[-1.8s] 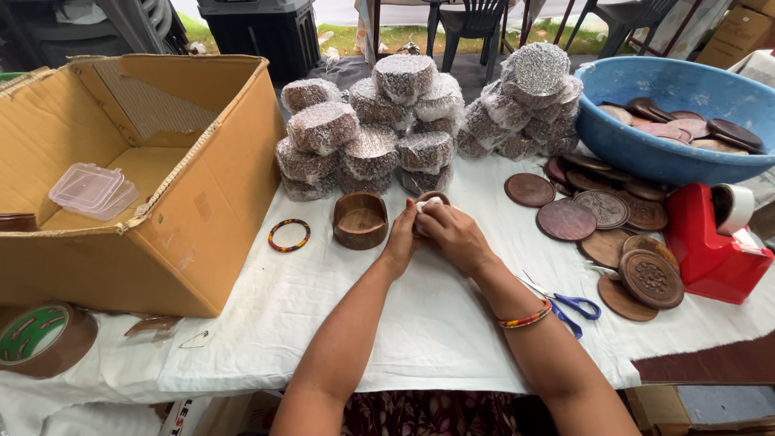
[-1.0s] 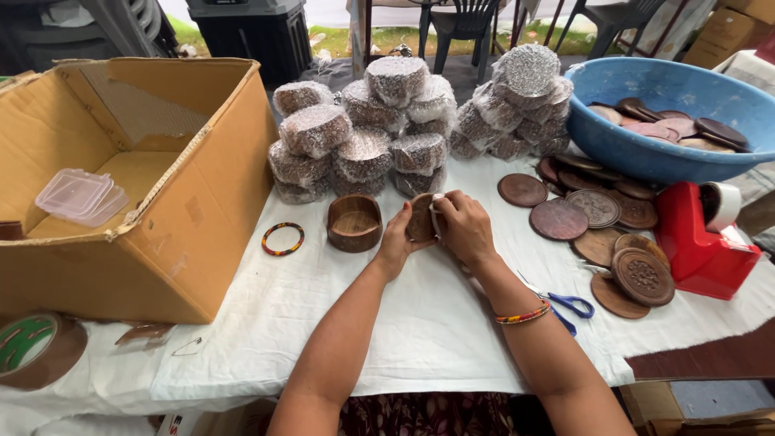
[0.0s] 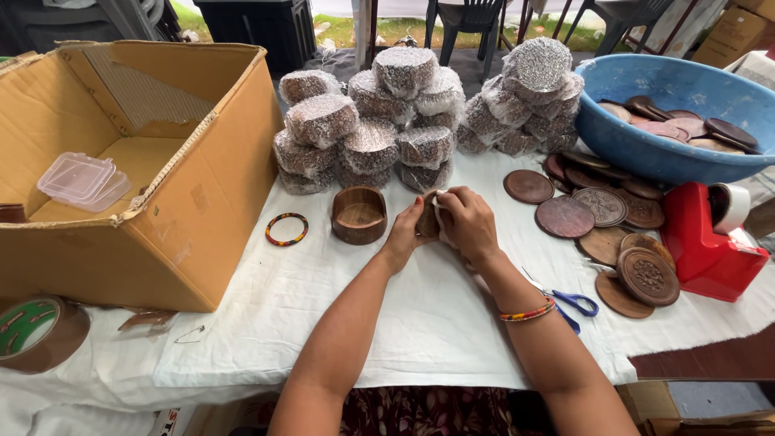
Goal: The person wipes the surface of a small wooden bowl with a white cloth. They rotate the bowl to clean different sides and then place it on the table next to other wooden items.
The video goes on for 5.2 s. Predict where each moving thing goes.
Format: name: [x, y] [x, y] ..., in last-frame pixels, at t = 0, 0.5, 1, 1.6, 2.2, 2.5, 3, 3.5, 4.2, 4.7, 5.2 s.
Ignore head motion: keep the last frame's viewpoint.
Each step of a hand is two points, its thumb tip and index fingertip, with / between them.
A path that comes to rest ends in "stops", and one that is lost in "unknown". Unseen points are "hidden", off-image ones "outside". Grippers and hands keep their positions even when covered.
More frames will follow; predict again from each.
white wiping cloth: [441, 212] [434, 211] [431, 216] [438, 216] [440, 212] [428, 205] [434, 210] [438, 215] [422, 208] [430, 210] [433, 213]
right hand: [436, 212]/[438, 199] [434, 214]/[434, 200] [430, 213]/[431, 199] [441, 209]/[440, 197] [439, 205]/[441, 194] [432, 213]/[430, 200] [433, 210]/[433, 197] [437, 213]/[436, 198] [426, 222]/[423, 209] [428, 218]/[428, 201] [431, 217]/[431, 201]

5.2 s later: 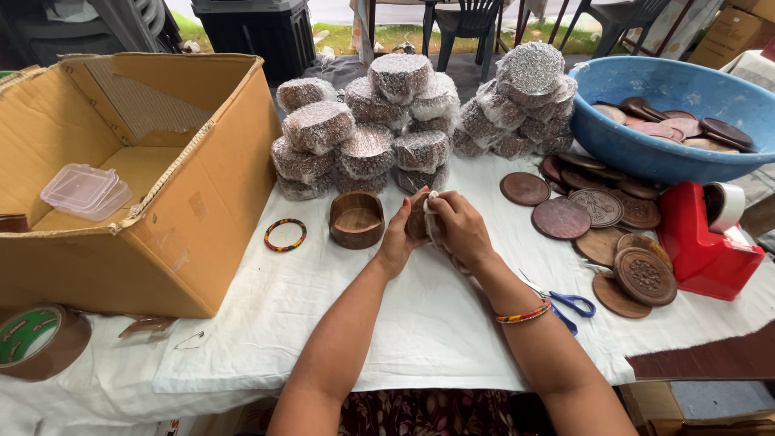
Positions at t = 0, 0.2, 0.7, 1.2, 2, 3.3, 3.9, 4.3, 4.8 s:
white wiping cloth: [431, 217] [422, 209] [419, 211] [424, 212] [429, 216] [438, 219] [443, 222] [439, 221] [447, 219]
right hand: [429, 220]/[430, 205] [420, 225]/[417, 214] [421, 228]/[419, 212] [427, 220]/[425, 204] [427, 217]/[427, 205] [435, 220]/[438, 208] [429, 249]/[430, 235] [435, 223]/[435, 207] [426, 244]/[429, 233]

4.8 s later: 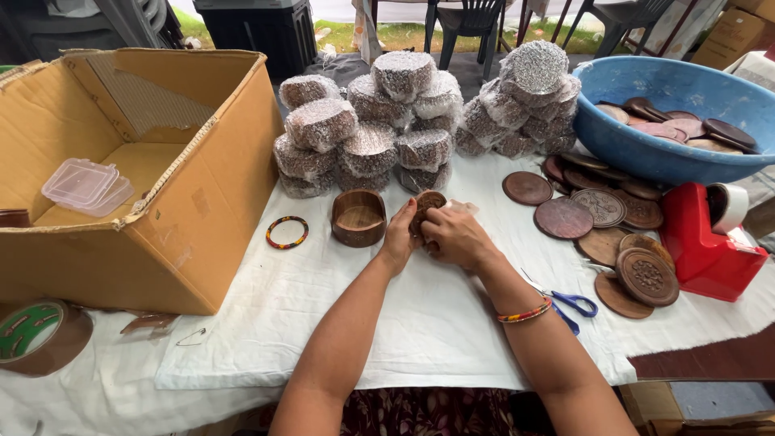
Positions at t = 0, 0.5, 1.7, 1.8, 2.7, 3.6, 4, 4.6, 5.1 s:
white wiping cloth: [448, 218] [441, 212] [436, 224] [430, 239] [441, 226] [440, 211] [438, 224] [442, 228] [440, 230]
left hand: [409, 200]/[427, 196] [414, 202]/[432, 196] [409, 201]/[427, 197] [409, 200]/[427, 197] [405, 198]/[423, 195] [430, 216]/[429, 200] [427, 222]/[423, 204] [426, 219]/[421, 202] [430, 225]/[425, 205]
right hand: [427, 243]/[430, 232] [423, 229]/[422, 215] [424, 246]/[424, 230] [428, 244]/[431, 227] [430, 237]/[433, 225] [441, 206]/[438, 190] [441, 215]/[434, 194] [445, 213]/[437, 193] [440, 218]/[431, 196]

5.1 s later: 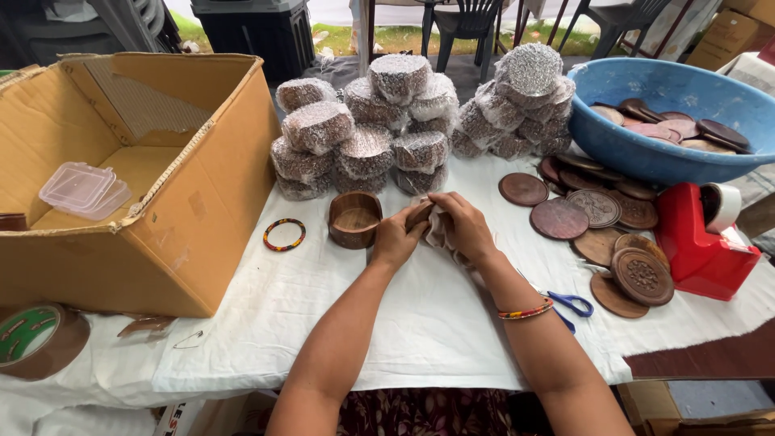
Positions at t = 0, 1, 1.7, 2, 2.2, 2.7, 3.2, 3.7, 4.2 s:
round carved wooden coaster: [420, 216] [417, 217] [416, 216] [417, 213] [413, 218] [415, 218] [419, 215] [404, 217] [420, 203]
white wiping cloth: [438, 229] [437, 224] [431, 224] [435, 230] [423, 217] [428, 221] [434, 222] [415, 194] [446, 227]
left hand: [428, 224]/[423, 204] [428, 224]/[425, 206] [425, 220]/[423, 203] [424, 216]/[423, 198] [421, 221]/[419, 204] [425, 222]/[423, 206] [429, 220]/[425, 210] [388, 197]/[412, 192] [408, 196]/[410, 188]
right hand: [439, 217]/[429, 195] [439, 221]/[427, 196] [435, 214]/[426, 191] [438, 217]/[428, 192] [429, 222]/[418, 198] [433, 218]/[421, 196] [435, 217]/[428, 194] [409, 230]/[403, 197] [433, 199]/[435, 192]

